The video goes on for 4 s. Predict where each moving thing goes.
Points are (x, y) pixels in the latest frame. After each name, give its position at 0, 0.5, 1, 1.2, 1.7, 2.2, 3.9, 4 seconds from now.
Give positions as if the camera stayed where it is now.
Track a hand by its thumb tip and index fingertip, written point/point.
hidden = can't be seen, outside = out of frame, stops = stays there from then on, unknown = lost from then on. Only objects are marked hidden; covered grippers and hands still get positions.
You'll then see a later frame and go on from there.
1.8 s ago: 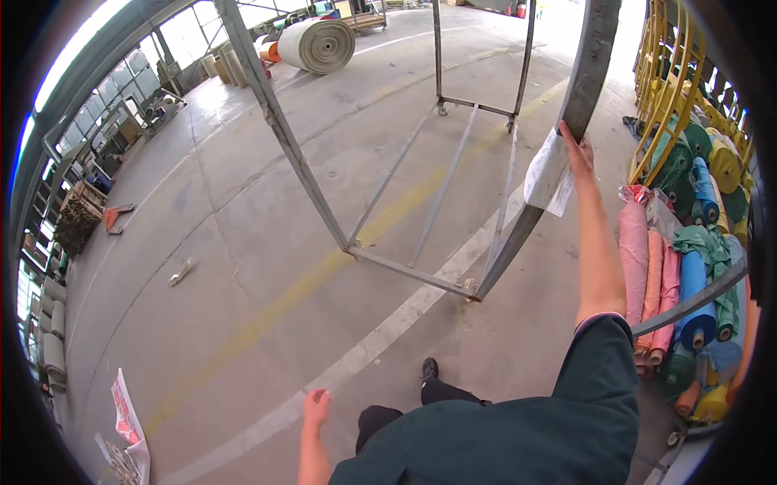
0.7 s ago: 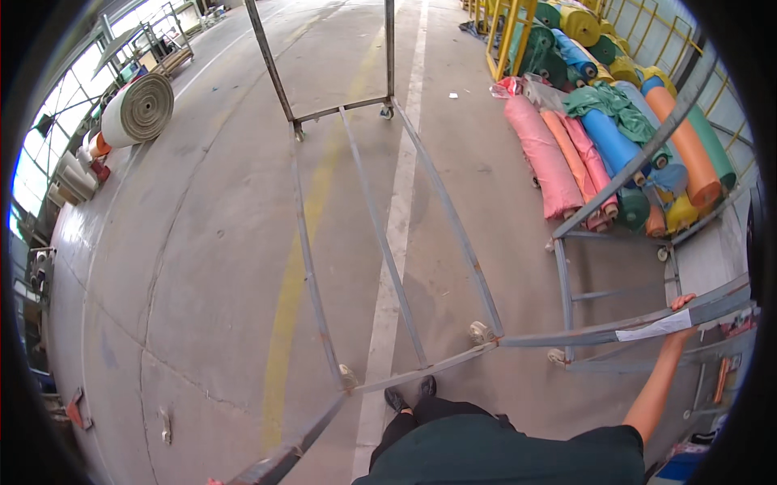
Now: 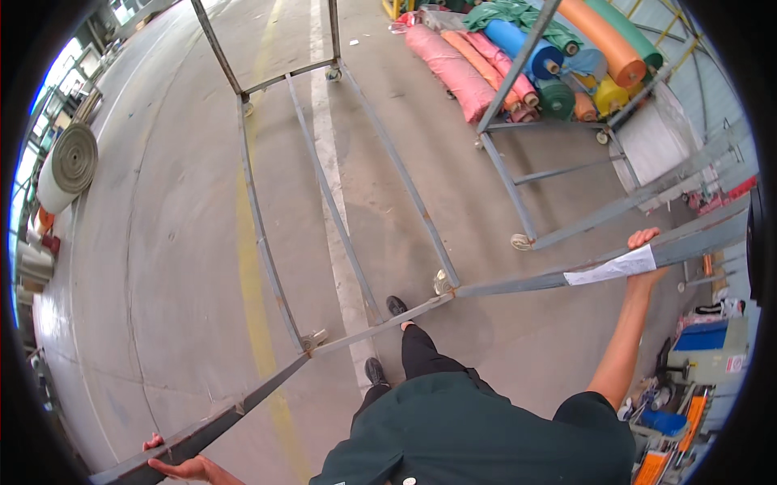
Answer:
gray metal wheeled rack with paper label: (327, 192) (200, 412) outside outside (294, 431) (298, 414) outside outside
left hand: (149, 461)/(147, 443) (136, 449)/(133, 437) (130, 408)/(127, 400) (143, 398)/(132, 388) (204, 391)/(179, 378) (221, 372)/(185, 350) (386, 482)/(388, 473) outside
right hand: (666, 240)/(650, 239) (648, 332)/(636, 325) (630, 329)/(627, 306) (587, 368)/(587, 350) (425, 453)/(422, 451) (409, 457)/(406, 455) outside outside

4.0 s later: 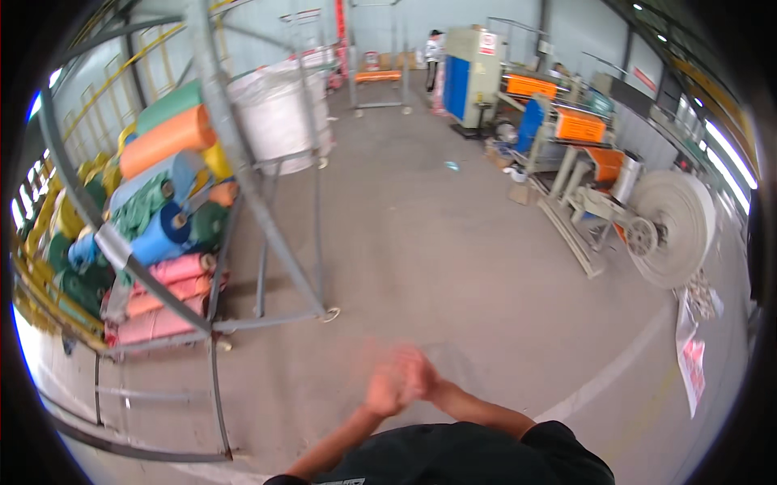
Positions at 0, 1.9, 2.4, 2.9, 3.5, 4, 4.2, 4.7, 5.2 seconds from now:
left hand: (404, 381)/(394, 357) (622, 320)/(621, 319) (702, 342)/(699, 343) (707, 346)/(704, 347) (733, 349)/(731, 350) (737, 356)/(735, 356) (738, 353)/(736, 353) unknown

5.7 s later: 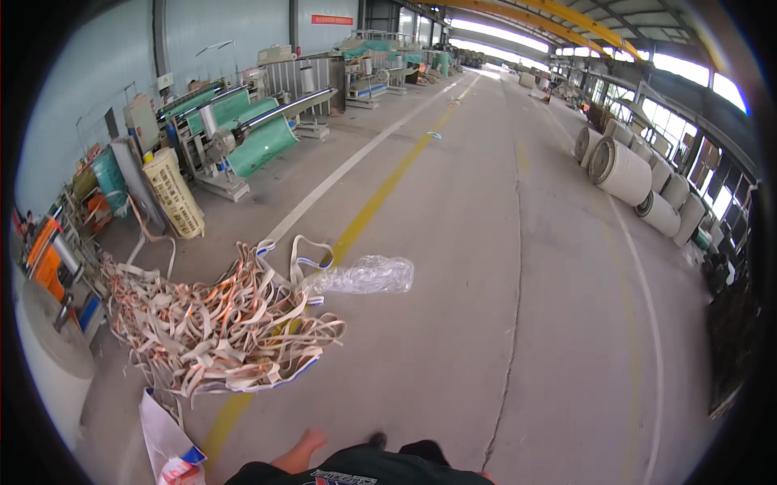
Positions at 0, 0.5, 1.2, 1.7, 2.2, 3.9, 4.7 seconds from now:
left hand: (328, 435)/(326, 437) (414, 291)/(411, 295) (444, 186)/(442, 190) (441, 154)/(439, 157) (423, 132)/(421, 134) (392, 84)/(391, 85) (383, 77)/(383, 78)
right hand: (473, 478)/(471, 480) (526, 325)/(525, 327) (521, 212)/(520, 214) (496, 155)/(496, 155) (464, 125)/(465, 126) (423, 92)/(423, 93) (411, 82)/(412, 85)

